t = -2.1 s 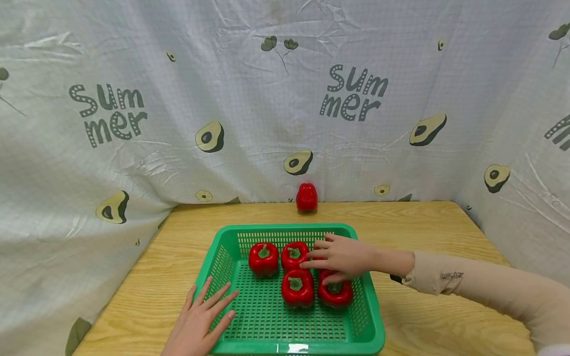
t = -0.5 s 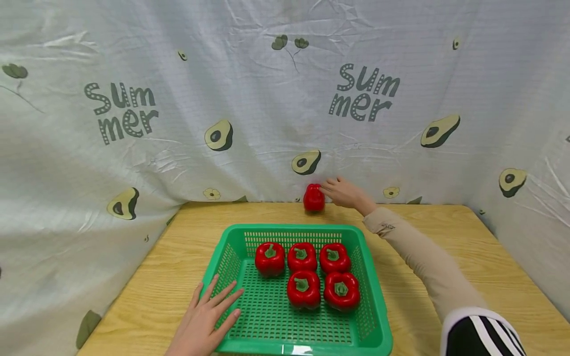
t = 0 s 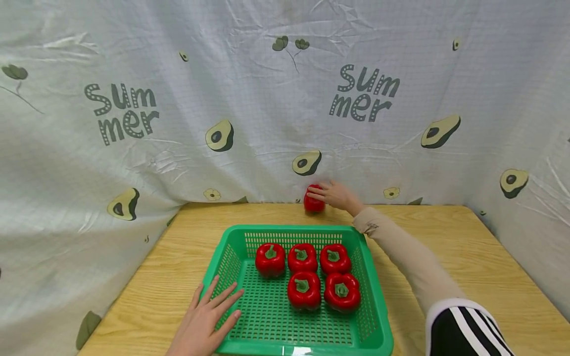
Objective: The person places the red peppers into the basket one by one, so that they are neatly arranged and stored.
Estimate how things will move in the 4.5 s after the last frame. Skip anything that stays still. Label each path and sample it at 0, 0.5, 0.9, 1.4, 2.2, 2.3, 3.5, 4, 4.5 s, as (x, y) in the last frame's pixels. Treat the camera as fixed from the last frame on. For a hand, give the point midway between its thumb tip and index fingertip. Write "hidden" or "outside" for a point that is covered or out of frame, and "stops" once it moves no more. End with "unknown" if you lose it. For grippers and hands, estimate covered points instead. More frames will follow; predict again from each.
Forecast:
red bell pepper: (313, 200) (316, 201) (318, 202) (324, 204) (336, 206) (337, 206) (350, 206) (352, 212) (348, 222)
right hand: (314, 198) (313, 198) (316, 203) (319, 205) (330, 211) (331, 211) (343, 211) (345, 217) (341, 228)

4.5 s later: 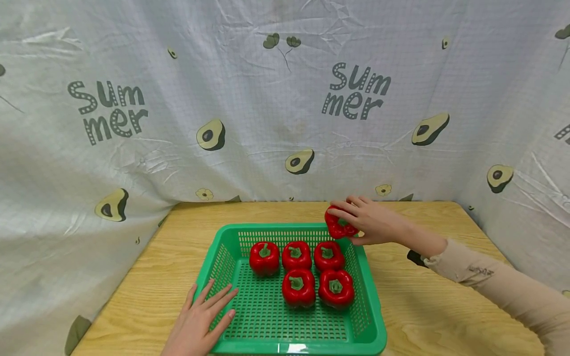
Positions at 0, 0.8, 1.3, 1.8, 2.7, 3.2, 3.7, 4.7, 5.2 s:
red bell pepper: (341, 221) (317, 259) (296, 270) (269, 276) (260, 287) stops
right hand: (334, 226) (305, 266) (285, 275) (259, 281) (249, 290) (253, 289) (253, 292) (253, 292) (259, 290)

